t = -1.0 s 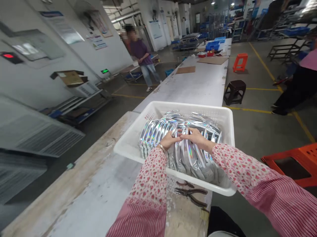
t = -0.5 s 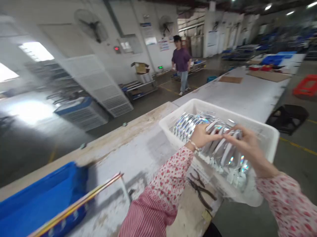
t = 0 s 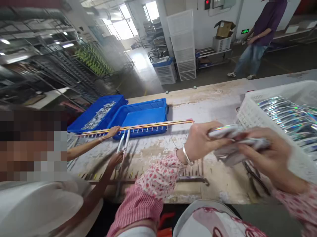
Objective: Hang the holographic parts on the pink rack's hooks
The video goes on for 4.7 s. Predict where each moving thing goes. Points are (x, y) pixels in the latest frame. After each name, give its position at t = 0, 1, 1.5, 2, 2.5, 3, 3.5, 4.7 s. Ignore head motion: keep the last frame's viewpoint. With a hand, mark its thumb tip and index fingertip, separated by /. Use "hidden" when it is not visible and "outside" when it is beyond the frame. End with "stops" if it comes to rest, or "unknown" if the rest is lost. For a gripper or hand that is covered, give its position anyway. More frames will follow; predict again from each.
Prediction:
bunch of holographic parts: (237, 144) (175, 157) (164, 149) stops
curved holographic part: hidden hidden (170, 153) (160, 155) (147, 157) (168, 161) (173, 163) (177, 151)
right hand: (236, 147)/(241, 142) (184, 142)/(184, 146) (176, 137)/(176, 140) (198, 161)/(197, 162) (193, 173)/(191, 171) (192, 174)/(192, 172) (191, 173)/(193, 171) (192, 173)/(190, 168)

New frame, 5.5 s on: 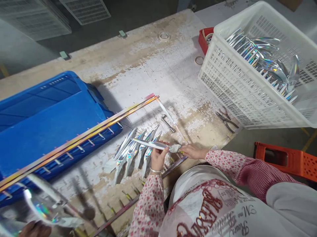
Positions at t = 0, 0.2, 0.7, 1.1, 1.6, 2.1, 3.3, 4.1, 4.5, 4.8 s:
curved holographic part: (158, 145) (159, 142) (161, 131) (162, 124) (170, 127) stops
curved holographic part: hidden hidden (147, 154) (147, 154) (147, 154) (152, 147) (147, 175) (144, 131) (159, 122) (159, 122)
dark needle-nose pliers: (226, 121) (226, 121) (226, 121) (226, 121) (226, 121) (226, 121) (226, 121) (226, 121) (216, 119) (209, 134)
right hand: (183, 154)/(179, 152) (184, 154)/(180, 152) (155, 106)/(149, 99) (159, 104)/(151, 100) (163, 107)/(155, 100) (180, 149)/(177, 149) (172, 161)/(173, 159) (227, 128)/(230, 120) (219, 125)/(221, 120) (214, 140)/(214, 139)

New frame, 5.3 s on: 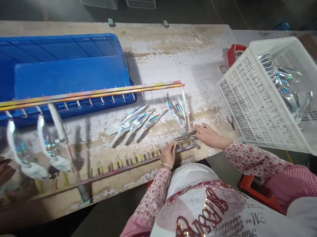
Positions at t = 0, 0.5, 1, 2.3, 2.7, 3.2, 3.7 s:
dark needle-nose pliers: (187, 136) (188, 145) (181, 137) (164, 137) (155, 142) (149, 144) (153, 133)
left hand: (174, 147)/(174, 144) (174, 148)/(176, 145) (170, 148)/(170, 143) (158, 152)/(158, 148) (145, 155)/(139, 154) (145, 155)/(144, 153) (144, 155)/(143, 153)
right hand: (199, 136)/(197, 135) (199, 145)/(200, 146) (190, 141)/(191, 140) (178, 140)/(178, 138) (167, 139)/(169, 140) (160, 139)/(163, 138) (167, 131)/(167, 132)

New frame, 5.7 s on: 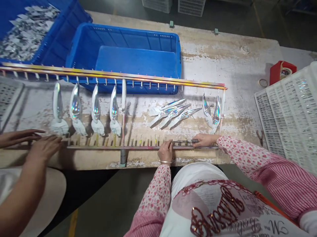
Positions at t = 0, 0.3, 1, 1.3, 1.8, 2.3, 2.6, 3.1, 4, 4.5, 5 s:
dark needle-nose pliers: (187, 142) (183, 138) (173, 131) (171, 132) (171, 136) (169, 131) (160, 132) (151, 132) (152, 132) (155, 133) (153, 138)
left hand: (172, 143)/(172, 141) (172, 142)/(171, 140) (158, 141)/(158, 140) (159, 142)/(159, 140) (158, 144)/(158, 142) (150, 142)/(148, 139) (143, 142)/(142, 141) (144, 142)/(144, 141) (144, 143)/(145, 140) (140, 144)/(142, 142) (139, 144)/(142, 142)

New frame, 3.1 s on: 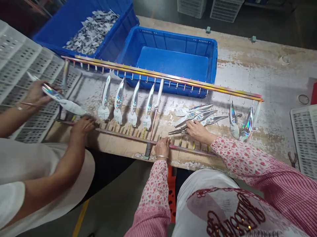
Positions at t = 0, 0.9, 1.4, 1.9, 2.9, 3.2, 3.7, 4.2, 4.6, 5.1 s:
dark needle-nose pliers: (180, 131) (182, 132) (183, 132) (180, 137) (180, 134) (179, 136) (179, 135) (179, 140) (201, 147) (265, 149)
left hand: (169, 139)/(168, 138) (169, 140)/(169, 138) (165, 140)/(167, 138) (165, 140)/(167, 138) (164, 139)/(166, 137) (165, 140)/(166, 138) (166, 138)/(166, 138) (167, 138)/(165, 139) (164, 138)/(163, 138) (204, 125)/(202, 119)
right hand: (189, 130)/(189, 130) (190, 131)/(191, 132) (187, 139)/(189, 139) (186, 142)/(187, 141) (188, 139)/(189, 138) (186, 139)/(187, 138) (187, 139)/(187, 140) (185, 147)/(188, 148) (206, 156)/(206, 158) (260, 156)/(259, 154)

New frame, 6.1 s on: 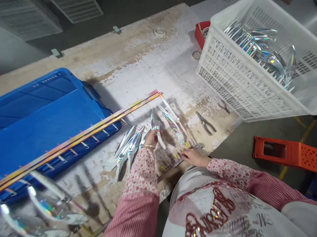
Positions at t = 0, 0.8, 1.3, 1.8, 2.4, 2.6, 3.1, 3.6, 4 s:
curved holographic part: (157, 128) (147, 170) (148, 171) (152, 141) (150, 132) (150, 131) (150, 131) (152, 130) (151, 127)
left hand: (158, 129)/(158, 130) (160, 162)/(157, 159) (162, 161)/(158, 159) (163, 146)/(163, 146) (160, 136)/(162, 139) (160, 135)/(162, 138) (161, 135)/(163, 138) (160, 137)/(158, 138) (150, 147)/(146, 145)
right hand: (183, 157)/(181, 157) (175, 158)/(175, 157) (174, 159)/(175, 157) (168, 147)/(170, 146) (147, 107)/(142, 99) (148, 107)/(142, 99) (148, 107)/(142, 99) (150, 108)/(143, 99) (155, 138)/(152, 136)

